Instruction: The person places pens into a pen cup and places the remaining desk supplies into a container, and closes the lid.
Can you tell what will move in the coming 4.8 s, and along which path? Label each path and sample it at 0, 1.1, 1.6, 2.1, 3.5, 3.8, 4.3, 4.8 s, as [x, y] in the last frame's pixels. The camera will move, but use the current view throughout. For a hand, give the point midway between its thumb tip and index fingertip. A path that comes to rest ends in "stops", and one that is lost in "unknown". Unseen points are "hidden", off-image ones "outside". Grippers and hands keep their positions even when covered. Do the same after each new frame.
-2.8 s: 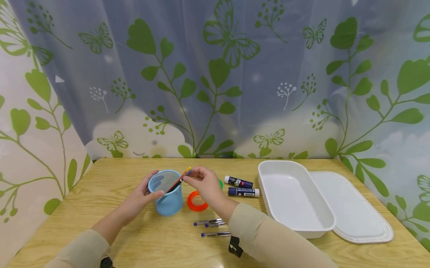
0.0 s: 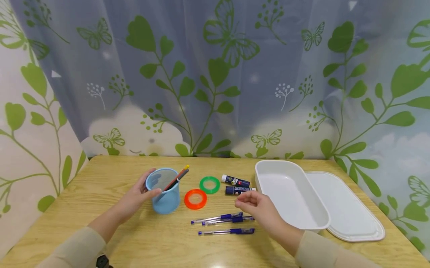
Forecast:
clear pen with blue cap: [226, 232] [226, 232] [226, 232] [227, 231] [225, 230] [225, 223] [232, 214] [228, 208]
right hand: [235, 197] [237, 218] [239, 223] [241, 225] [241, 226] [240, 215] [245, 198] [242, 191]

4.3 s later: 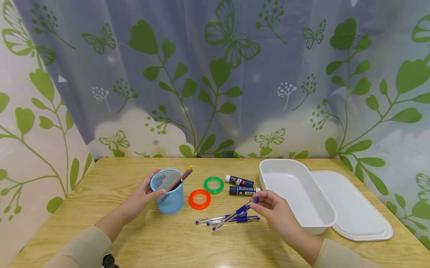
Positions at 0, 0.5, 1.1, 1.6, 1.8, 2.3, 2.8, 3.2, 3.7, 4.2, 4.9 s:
clear pen with blue cap: [236, 214] [232, 207] [228, 199] [226, 199] [225, 198] [219, 193] [212, 187] [210, 185] [206, 184] [201, 179] [190, 177]
right hand: [249, 198] [246, 191] [242, 185] [237, 181] [237, 179] [231, 174] [225, 169] [223, 168] [221, 167] [218, 164] [206, 165]

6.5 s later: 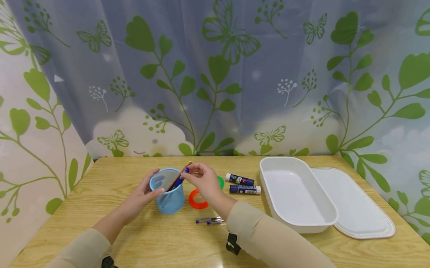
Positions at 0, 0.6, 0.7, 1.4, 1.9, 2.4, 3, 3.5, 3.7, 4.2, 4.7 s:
clear pen with blue cap: [220, 222] [220, 222] [220, 222] [220, 222] [220, 222] [220, 222] [220, 222] [220, 222] [220, 222] [229, 222] [226, 227]
right hand: [186, 170] [184, 174] [184, 175] [190, 177] [208, 183] [232, 191] [240, 202] [241, 206] [241, 209] [246, 219] [244, 228]

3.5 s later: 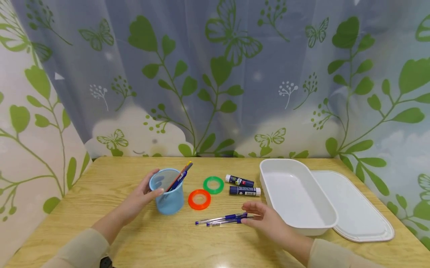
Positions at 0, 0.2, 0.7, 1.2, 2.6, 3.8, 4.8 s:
clear pen with blue cap: [233, 221] [233, 221] [234, 225] [231, 229] [235, 201] [233, 197] [229, 179]
right hand: [241, 208] [241, 210] [246, 220] [244, 229] [247, 190] [246, 188] [243, 172]

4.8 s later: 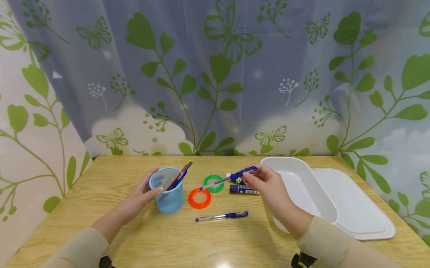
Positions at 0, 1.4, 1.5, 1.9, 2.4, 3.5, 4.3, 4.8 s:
clear pen with blue cap: [229, 178] [207, 170] [205, 169] [195, 171] [188, 175] [178, 183] [174, 188] [174, 188]
right hand: [243, 171] [221, 163] [219, 162] [209, 165] [200, 168] [188, 174] [184, 176] [195, 179]

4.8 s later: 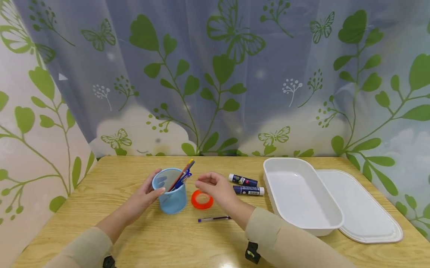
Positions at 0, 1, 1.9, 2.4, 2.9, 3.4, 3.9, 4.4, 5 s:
clear pen with blue cap: [224, 218] [224, 218] [224, 218] [225, 216] [226, 219] [225, 218] [227, 217] [232, 207] [232, 189]
right hand: [198, 179] [231, 187] [240, 203] [239, 210] [241, 221] [241, 216] [242, 202] [247, 192] [250, 176]

